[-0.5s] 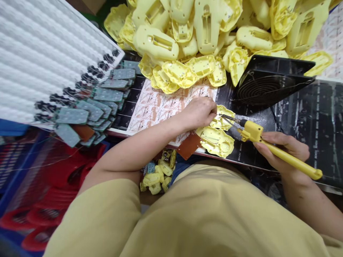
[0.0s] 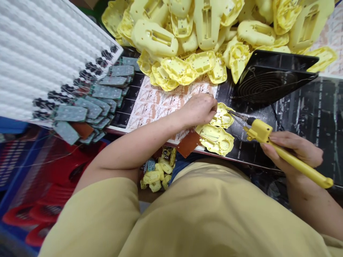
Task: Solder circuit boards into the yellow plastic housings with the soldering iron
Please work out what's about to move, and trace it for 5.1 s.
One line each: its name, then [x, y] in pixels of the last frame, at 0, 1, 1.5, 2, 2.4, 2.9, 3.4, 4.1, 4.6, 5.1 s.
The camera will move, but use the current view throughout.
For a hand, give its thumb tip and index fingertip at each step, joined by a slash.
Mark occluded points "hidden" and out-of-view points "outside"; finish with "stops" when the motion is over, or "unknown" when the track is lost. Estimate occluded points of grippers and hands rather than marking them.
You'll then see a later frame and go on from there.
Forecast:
yellow soldering iron: [268, 138] [270, 139] [274, 143] [259, 146] [253, 146] [268, 143] [273, 143] [274, 145] [279, 145] [282, 133]
open yellow housing half: [222, 116] [222, 116] [222, 116] [222, 116] [222, 116] [222, 116] [223, 115] [142, 135] hidden hidden
open yellow housing half: [215, 139] [215, 139] [215, 139] [215, 139] [215, 139] [215, 139] [215, 139] [168, 139] hidden hidden
brown and green circuit board: [189, 143] [189, 143] [189, 143] [189, 143] [189, 143] [189, 143] [189, 143] [134, 170] hidden hidden
left hand: [210, 111]/[212, 113] [211, 110]/[212, 112] [214, 111]/[217, 111] [212, 113]/[214, 116] [212, 112]/[213, 115] [213, 112]/[214, 114] [215, 112]/[216, 108] [137, 164]/[144, 152] [176, 97]/[178, 68] [219, 148]/[213, 121]
right hand: [261, 141]/[270, 141] [260, 141]/[270, 134] [265, 145]/[285, 134] [249, 150]/[258, 148] [245, 147]/[250, 150] [256, 144]/[269, 136] [263, 143]/[283, 134] [264, 147]/[281, 140] [268, 157]/[291, 147] [255, 153]/[267, 137]

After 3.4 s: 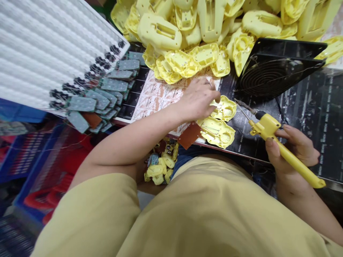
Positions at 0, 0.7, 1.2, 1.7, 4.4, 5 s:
yellow soldering iron: [273, 136] [274, 138] [279, 136] [283, 123] [248, 123] [282, 137]
open yellow housing half: [223, 109] [143, 127] hidden hidden hidden hidden
open yellow housing half: [217, 132] [169, 131] hidden hidden hidden hidden
brown and green circuit board: [190, 135] [137, 158] hidden hidden hidden hidden
open yellow housing half: hidden hidden hidden [218, 115] [221, 98] [221, 98]
open yellow housing half: hidden hidden hidden [213, 133] [224, 127] [224, 127]
left hand: [216, 106]/[217, 101] [139, 153]/[146, 143] [177, 91]/[180, 62] [219, 141]/[213, 114] [76, 45]/[94, 58] [215, 120]/[217, 124]
right hand: [263, 136]/[284, 125] [264, 140]/[282, 133] [268, 149]/[291, 138] [254, 146]/[267, 129] [231, 140]/[230, 128] [259, 152]/[258, 143]

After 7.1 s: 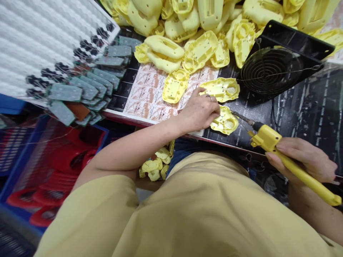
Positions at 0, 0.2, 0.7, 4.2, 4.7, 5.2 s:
yellow soldering iron: [273, 146] [274, 143] [277, 143] hidden hidden [248, 92]
brown and green circuit board: hidden hidden hidden hidden [116, 55] [150, 72]
left hand: [216, 112]/[216, 117] [217, 112]/[217, 118] [205, 114]/[212, 111] [217, 92]/[225, 88] [97, 57]/[104, 54] [184, 94]/[192, 98]
right hand: [261, 149]/[273, 146] [259, 147]/[291, 132] [264, 147]/[288, 135] unknown

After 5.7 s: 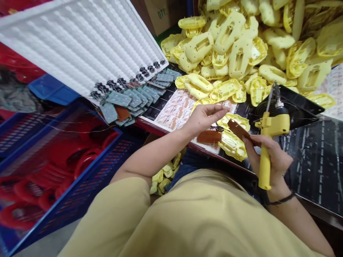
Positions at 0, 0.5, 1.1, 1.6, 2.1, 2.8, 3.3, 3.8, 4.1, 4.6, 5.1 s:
yellow soldering iron: [269, 132] [291, 141] [305, 159] [281, 153] [291, 152] [281, 159] [275, 158] [288, 159] [299, 163] [297, 164] [291, 160]
open yellow housing half: [235, 122] [235, 122] [235, 122] [235, 122] [235, 122] [235, 122] [235, 122] [235, 122] [241, 129] [197, 142] hidden
open yellow housing half: [234, 145] [234, 145] [234, 145] [234, 145] [234, 145] [234, 145] [234, 145] [234, 145] [234, 145] [190, 170] hidden
open yellow housing half: [202, 108] [202, 108] [202, 108] [202, 108] [202, 108] [202, 108] [202, 108] [202, 108] [202, 108] [202, 108] [208, 115]
left hand: [229, 113]/[228, 114] [236, 118]/[236, 120] [232, 125]/[234, 127] [233, 124]/[234, 126] [234, 124]/[235, 126] [235, 126]/[235, 128] [233, 127]/[234, 128] [234, 127]/[235, 127] [235, 133]/[239, 121] [174, 163]/[190, 152] [207, 128]/[207, 116]
right hand: [244, 138]/[248, 135] [260, 146]/[264, 145] [301, 169]/[321, 149] [274, 157]/[282, 154] [279, 155]/[287, 158] [273, 163]/[286, 155] [265, 160]/[276, 165] [280, 162]/[289, 158] [288, 165]/[315, 159] [291, 168]/[313, 166] [265, 175]/[270, 160]

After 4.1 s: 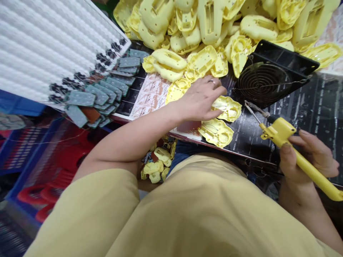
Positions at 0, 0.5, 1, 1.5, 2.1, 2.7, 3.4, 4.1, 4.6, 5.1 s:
yellow soldering iron: [285, 139] [282, 140] [273, 139] [219, 122] [239, 122] [243, 133] [241, 125] [243, 124] [244, 124] [235, 114]
open yellow housing half: [226, 109] [175, 134] hidden hidden hidden hidden hidden hidden hidden hidden
open yellow housing half: [216, 132] [171, 163] hidden hidden hidden hidden hidden hidden hidden hidden
open yellow housing half: [177, 91] [177, 91] [186, 99] [202, 120] [216, 120] [218, 132] stops
open yellow housing half: [201, 62] [201, 62] [201, 62] [203, 61] [205, 95] [214, 104] [208, 106] stops
yellow housing with battery slot: [169, 59] [169, 59] [169, 59] [165, 59] [156, 103] [165, 106] [191, 85] [188, 82] stops
rounded yellow housing half: [168, 72] [168, 72] [168, 72] [162, 73] [140, 101] [168, 81] stops
open yellow housing half: hidden [148, 64] [148, 64] [148, 64] [146, 82] [145, 83] [164, 58] [172, 61] stops
brown and green circuit board: hidden hidden hidden hidden hidden hidden [130, 54] [101, 12] outside [201, 127]
left hand: [217, 115]/[222, 100] [156, 158]/[172, 143] [187, 115]/[186, 100] [201, 81]/[204, 63] [202, 104]/[202, 98] [217, 112]/[212, 106] [187, 75]/[181, 59] [104, 9]/[112, 23] outside/[87, 6] [210, 113]/[211, 122]
right hand: [275, 142]/[303, 133] [276, 146]/[300, 141] [247, 158]/[250, 142] [207, 137]/[207, 130] [227, 132]/[225, 131] [230, 145]/[228, 144] [226, 139]/[225, 132] unknown

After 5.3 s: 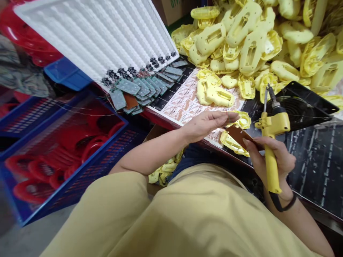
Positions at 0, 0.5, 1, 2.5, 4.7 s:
yellow soldering iron: [271, 133] [272, 141] [317, 177] [299, 170] hidden
brown and green circuit board: [240, 136] [202, 142] hidden hidden [214, 142]
left hand: [237, 121]/[239, 120] [231, 133]/[234, 132] [236, 139]/[233, 140] [235, 139]/[233, 141] [215, 100]/[215, 103]
right hand: [245, 141]/[250, 138] [247, 153]/[253, 146] [311, 187]/[325, 172] [289, 174]/[297, 174] unknown

